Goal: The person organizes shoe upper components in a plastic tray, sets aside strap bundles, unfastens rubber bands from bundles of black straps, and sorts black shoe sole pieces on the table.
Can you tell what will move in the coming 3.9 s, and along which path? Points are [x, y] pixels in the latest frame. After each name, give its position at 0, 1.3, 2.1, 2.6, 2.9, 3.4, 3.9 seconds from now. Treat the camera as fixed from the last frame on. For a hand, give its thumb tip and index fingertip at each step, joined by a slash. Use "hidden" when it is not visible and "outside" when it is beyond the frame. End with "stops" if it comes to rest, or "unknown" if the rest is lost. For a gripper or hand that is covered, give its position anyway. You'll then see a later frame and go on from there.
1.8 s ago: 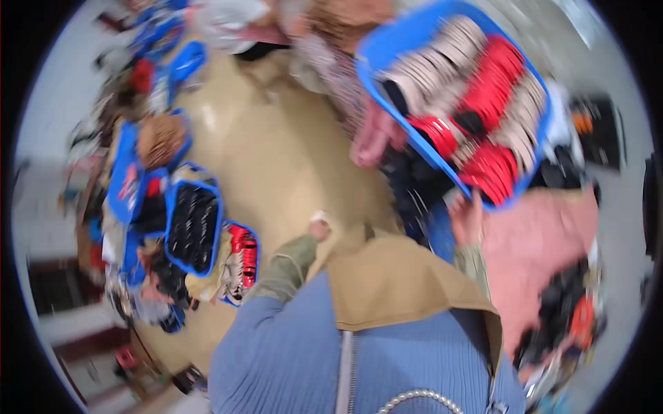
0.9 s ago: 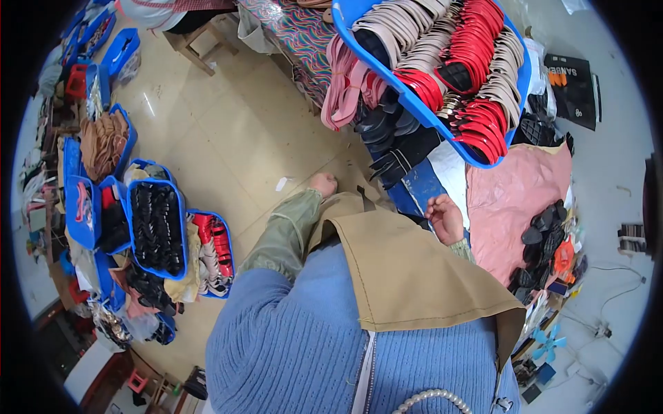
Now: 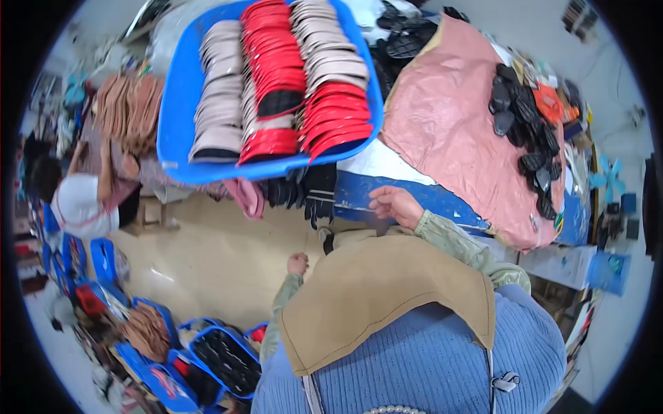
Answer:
blue plastic tray of red and beige shoe uppers: [271, 88] [289, 67] [289, 65] [292, 69] [298, 66] [271, 77] [265, 83]
left hand: [306, 257]/[304, 259] [364, 136]/[372, 142] [359, 144]/[369, 150] [372, 148]/[377, 152] [259, 161]/[252, 160] [204, 179]/[199, 189] [200, 183]/[195, 200]
right hand: [380, 197]/[373, 195] [456, 132]/[446, 120] [465, 170]/[463, 175] [460, 169]/[457, 164] [474, 155]/[478, 143] [475, 122]/[485, 121] [476, 121]/[485, 119]

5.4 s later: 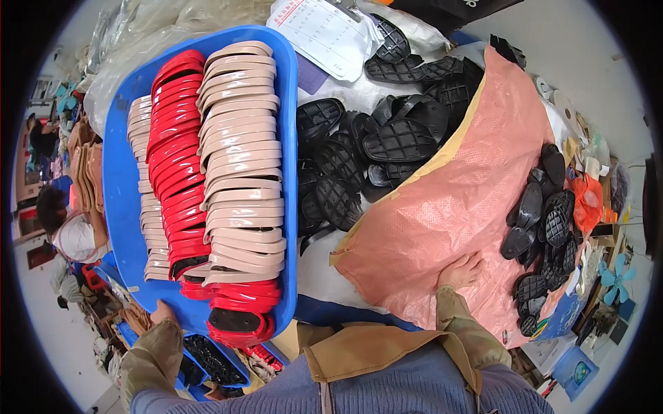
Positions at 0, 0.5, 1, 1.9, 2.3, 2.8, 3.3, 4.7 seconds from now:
blue plastic tray of red and beige shoe uppers: [202, 181] [202, 184] [202, 183] [204, 186] [205, 187] [204, 186] [204, 185] [211, 277]
left hand: [156, 299]/[161, 309] [156, 302]/[161, 312] [156, 302]/[161, 311] [155, 302]/[160, 311] [154, 305]/[159, 314] [156, 305]/[159, 314] [158, 304]/[160, 312] [169, 323]/[166, 324]

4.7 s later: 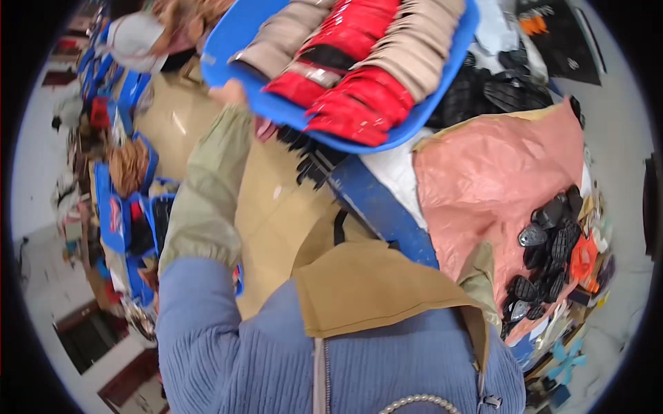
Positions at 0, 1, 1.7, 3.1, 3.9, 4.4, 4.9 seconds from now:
blue plastic tray of red and beige shoe uppers: [342, 57] [315, 71] [315, 71] [315, 71] [315, 71] [300, 76] [294, 74]
banded bundle of flat black straps: [320, 164] [325, 148] [376, 206] [363, 197] [395, 189] [387, 185] [400, 176]
left hand: [226, 81]/[216, 86] [309, 167]/[310, 161] [359, 188]/[370, 184] [344, 202]/[360, 195] [305, 114]/[304, 107] [274, 113]/[282, 111] [246, 90]/[258, 90]
right hand: [500, 221]/[504, 227] [320, 153]/[330, 160] [392, 241]/[394, 228] [364, 229]/[373, 208] [388, 212]/[388, 210] [363, 199]/[364, 197] [310, 108]/[334, 103]

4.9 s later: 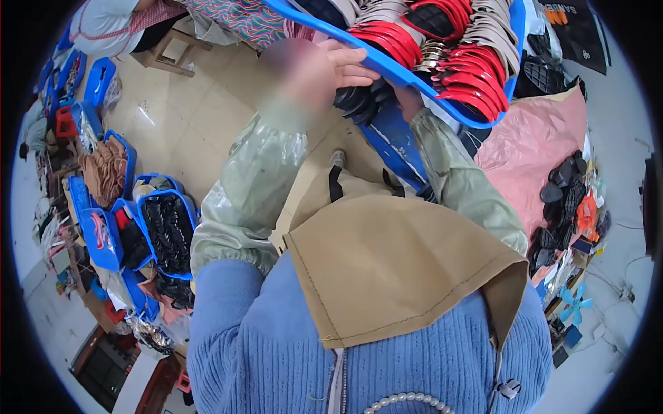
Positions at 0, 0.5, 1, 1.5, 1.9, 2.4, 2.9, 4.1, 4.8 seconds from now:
blue plastic tray of red and beige shoe uppers: [420, 43] [445, 31] [483, 24] [447, 20] [439, 16] [436, 26] [431, 21] [467, 7] [467, 7]
banded bundle of curved grey-black straps: [381, 95] [399, 88] [422, 95] [429, 146] [420, 152] [422, 183] [433, 171] [549, 180] [545, 185]
left hand: [359, 52]/[367, 54] outside/[406, 8] outside outside [427, 41]/[426, 52] [441, 78]/[422, 89] [424, 81]/[417, 93] [563, 202]/[562, 184] [559, 198]/[558, 182]
right hand: [379, 80]/[396, 75] [409, 83]/[424, 75] [448, 147]/[453, 142] [441, 200]/[438, 195] [428, 203]/[426, 197] [431, 201]/[427, 198] [445, 204]/[438, 204] [544, 246]/[558, 232] [559, 207]/[564, 186]

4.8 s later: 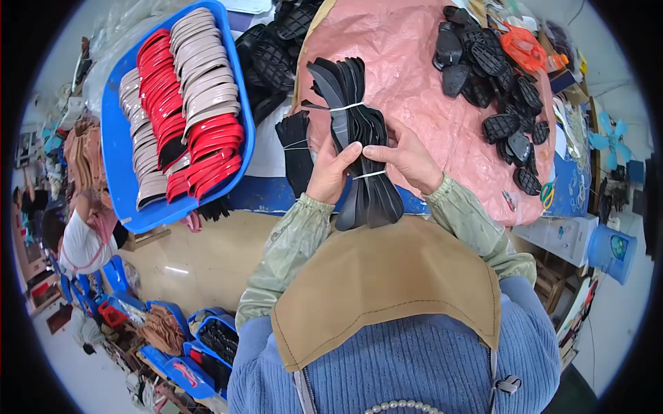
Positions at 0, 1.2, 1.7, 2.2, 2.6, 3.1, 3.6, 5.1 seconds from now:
banded bundle of curved grey-black straps: [357, 140] [446, 134] [438, 124] [453, 133] [450, 131] [477, 134] [466, 130] [438, 143]
left hand: [359, 147]/[354, 126] [445, 144]/[434, 115] [444, 139]/[425, 99] [423, 124]/[460, 99] [414, 104]/[448, 99] [468, 126]/[461, 103] [458, 133]/[457, 116] [440, 148]/[440, 140]
right hand: [371, 155]/[371, 116] [466, 142]/[459, 117] [458, 134]/[453, 105] [483, 159]/[482, 132] [468, 155]/[472, 118] [496, 129]/[477, 111] [493, 126]/[467, 111] [458, 153]/[455, 131]

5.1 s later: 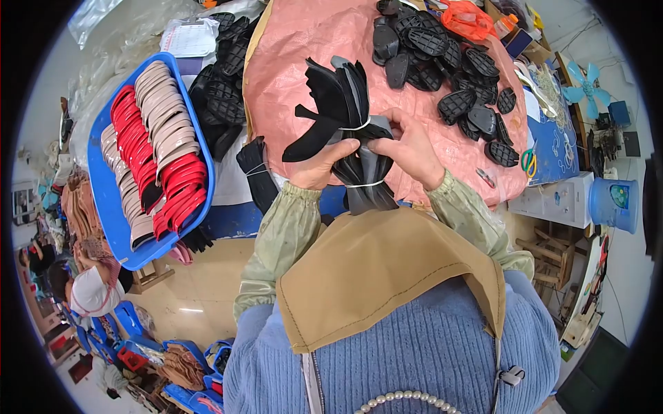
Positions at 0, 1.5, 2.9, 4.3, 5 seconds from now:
banded bundle of flat black straps: [258, 174] [258, 174] [258, 174] [258, 174] [237, 179]
banded bundle of curved grey-black straps: [354, 140] [324, 177] [348, 165] [282, 194] [253, 193]
loose bunch of curved grey-black straps: hidden hidden [408, 131] [444, 161] [436, 148]
left hand: [354, 145]/[359, 136] [317, 160]/[318, 158] [324, 155]/[328, 136] [286, 211]/[275, 207] [261, 211]/[250, 206]
right hand: [378, 144]/[373, 123] [365, 201]/[348, 192] [383, 150]/[379, 139] [445, 149]/[443, 142] [431, 147]/[429, 141]

